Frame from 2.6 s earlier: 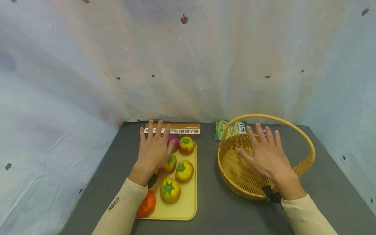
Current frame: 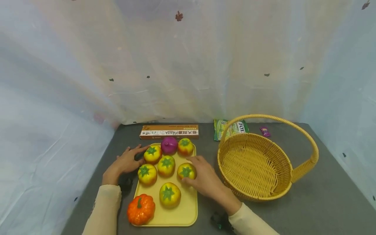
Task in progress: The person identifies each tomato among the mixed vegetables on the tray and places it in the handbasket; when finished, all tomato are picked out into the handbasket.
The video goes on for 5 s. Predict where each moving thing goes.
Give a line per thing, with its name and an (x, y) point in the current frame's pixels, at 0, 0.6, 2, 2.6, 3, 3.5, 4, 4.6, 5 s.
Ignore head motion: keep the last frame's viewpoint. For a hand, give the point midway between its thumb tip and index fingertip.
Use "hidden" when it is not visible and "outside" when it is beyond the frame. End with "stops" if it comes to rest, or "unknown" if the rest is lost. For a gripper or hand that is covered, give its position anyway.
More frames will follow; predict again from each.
yellow-red toy tomato: (187, 172) (184, 172) (235, 163) (244, 178) stops
yellow-red toy tomato: (170, 195) (170, 195) (170, 195) (170, 195) (170, 195) (170, 195) (168, 196) (168, 198) (197, 173)
right hand: (181, 170) (181, 172) (232, 158) (227, 163) (209, 176) (184, 192) (166, 198) (165, 199) (194, 173)

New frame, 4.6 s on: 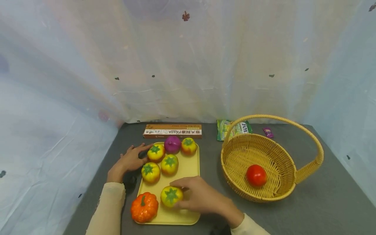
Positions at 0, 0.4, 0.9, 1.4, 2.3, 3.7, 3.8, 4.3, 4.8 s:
yellow-red toy tomato: (172, 196) (200, 172) (232, 153) (238, 160) hidden (221, 159) stops
yellow-red toy tomato: (170, 164) (170, 164) (170, 164) (170, 164) (170, 164) (176, 168) (182, 170) (241, 172) (241, 177)
right hand: (169, 197) (198, 172) (230, 154) (234, 156) (200, 156) (174, 167) (180, 170) (239, 172) (238, 176)

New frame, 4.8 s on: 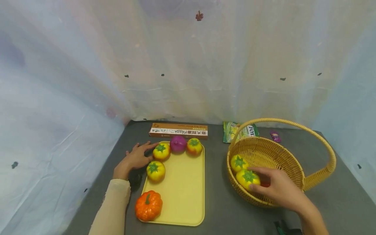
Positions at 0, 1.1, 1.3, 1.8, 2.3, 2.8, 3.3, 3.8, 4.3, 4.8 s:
yellow-red toy tomato: (248, 180) (243, 175) stops
yellow-red toy tomato: (194, 146) (194, 146) (194, 146) (194, 146) (194, 146) (195, 146) (229, 164) (269, 184) (258, 185) (248, 177)
right hand: (245, 179) (212, 159) (199, 151) (192, 143) (191, 145) (193, 146) (230, 164) (267, 181) (255, 183) (245, 178)

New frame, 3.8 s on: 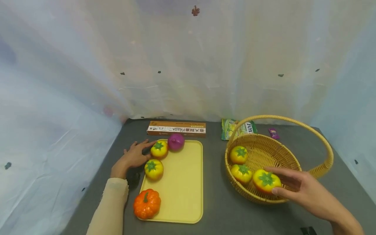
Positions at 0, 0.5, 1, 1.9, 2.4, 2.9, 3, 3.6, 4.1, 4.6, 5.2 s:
yellow-red toy tomato: (267, 181) (256, 182) (246, 175) (239, 170) stops
yellow-red toy tomato: (154, 170) (154, 170) (154, 170) (154, 170) (154, 170) (154, 170) (154, 170) (155, 170) (208, 170) (264, 178) (255, 182)
right hand: (265, 178) (253, 180) (244, 176) (227, 172) (179, 172) (153, 168) (151, 169) (154, 170) (208, 169) (263, 176) (255, 181)

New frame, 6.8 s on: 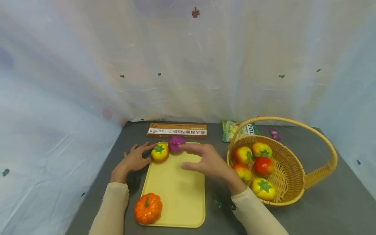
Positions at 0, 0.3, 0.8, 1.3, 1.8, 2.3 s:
yellow-red toy tomato: (160, 153) (160, 153) (160, 153) (156, 153) (192, 164) (245, 157)
right hand: (177, 158) (162, 151) (155, 151) (151, 154) (189, 162) (243, 157)

